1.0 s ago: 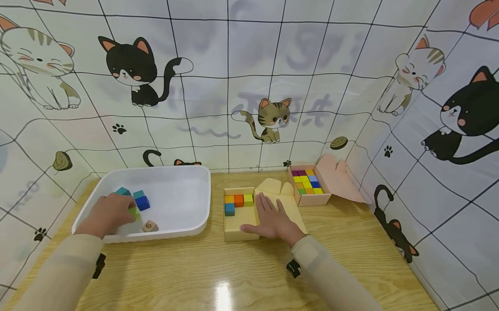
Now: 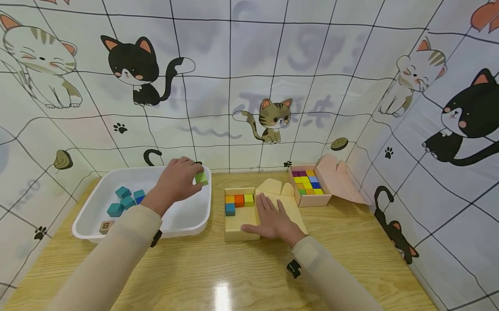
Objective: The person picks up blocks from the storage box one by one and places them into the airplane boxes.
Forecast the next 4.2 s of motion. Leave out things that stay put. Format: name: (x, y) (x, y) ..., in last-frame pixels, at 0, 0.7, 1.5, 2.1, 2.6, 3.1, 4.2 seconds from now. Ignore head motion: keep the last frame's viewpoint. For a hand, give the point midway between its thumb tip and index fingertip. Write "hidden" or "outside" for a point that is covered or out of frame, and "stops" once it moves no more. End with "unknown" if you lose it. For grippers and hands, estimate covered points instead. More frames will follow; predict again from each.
light green cube: (201, 178) (236, 195) (240, 207) stops
left hand: (204, 179) (240, 196) (244, 208) (243, 206) (242, 204) (212, 187) (143, 205)

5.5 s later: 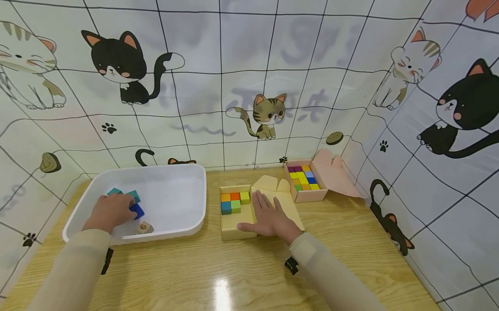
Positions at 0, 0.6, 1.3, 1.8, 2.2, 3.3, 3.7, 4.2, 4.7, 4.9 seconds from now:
dark blue cube: (137, 211) (147, 192) (187, 184) (224, 183) (240, 193) (246, 205) stops
left hand: (135, 213) (147, 193) (189, 184) (225, 183) (242, 192) (248, 203) (239, 194) (191, 181) (150, 196) (148, 207)

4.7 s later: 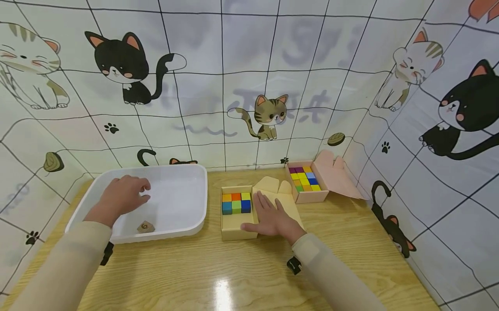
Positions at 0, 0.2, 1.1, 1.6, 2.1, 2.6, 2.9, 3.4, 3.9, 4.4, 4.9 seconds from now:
wooden cube with number 6: (146, 227) (146, 227) (147, 227) (154, 201) (188, 189) (217, 196) (226, 206) (228, 212) stops
left hand: (152, 195) (149, 207) (146, 228) (156, 204) (189, 191) (220, 200) (230, 209) (229, 215) (231, 211) (232, 211) (213, 194)

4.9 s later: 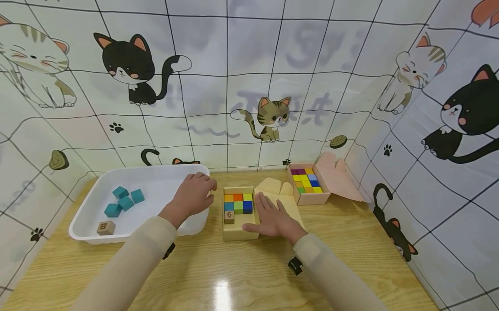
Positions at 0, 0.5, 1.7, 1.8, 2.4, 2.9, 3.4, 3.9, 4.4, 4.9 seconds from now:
teal cube: (137, 196) (137, 196) (138, 195) (138, 196) (139, 196) (145, 203) (157, 192) (190, 186) (227, 198) (237, 206)
left hand: (216, 194) (194, 195) (138, 197) (138, 198) (140, 199) (146, 205) (161, 194) (194, 188) (233, 199) (241, 208)

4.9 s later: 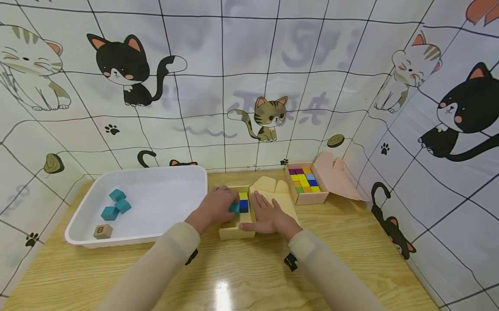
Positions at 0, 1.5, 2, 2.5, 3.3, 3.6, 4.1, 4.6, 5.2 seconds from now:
wooden cube with number 8: (103, 232) (103, 232) (103, 232) (103, 232) (103, 232) (103, 232) (103, 232) (105, 229) (111, 215)
left hand: (239, 209) (238, 214) (238, 213) (217, 198) (168, 195) (141, 194) (112, 218) (106, 231) (112, 220)

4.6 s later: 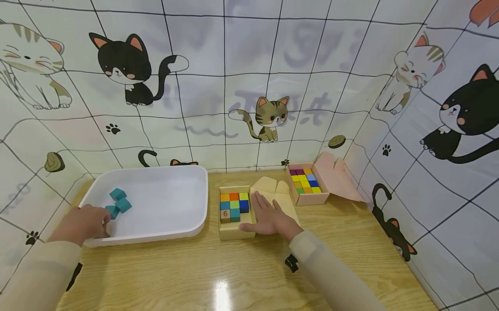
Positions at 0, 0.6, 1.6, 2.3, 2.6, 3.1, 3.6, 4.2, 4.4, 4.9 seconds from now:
wooden cube with number 8: (105, 229) (112, 215) (159, 191) (208, 187) (224, 195) (243, 206) (245, 213) stops
left hand: (107, 230) (112, 220) (165, 193) (214, 188) (230, 197) (247, 209) (252, 214) (251, 211) (250, 212) (227, 196)

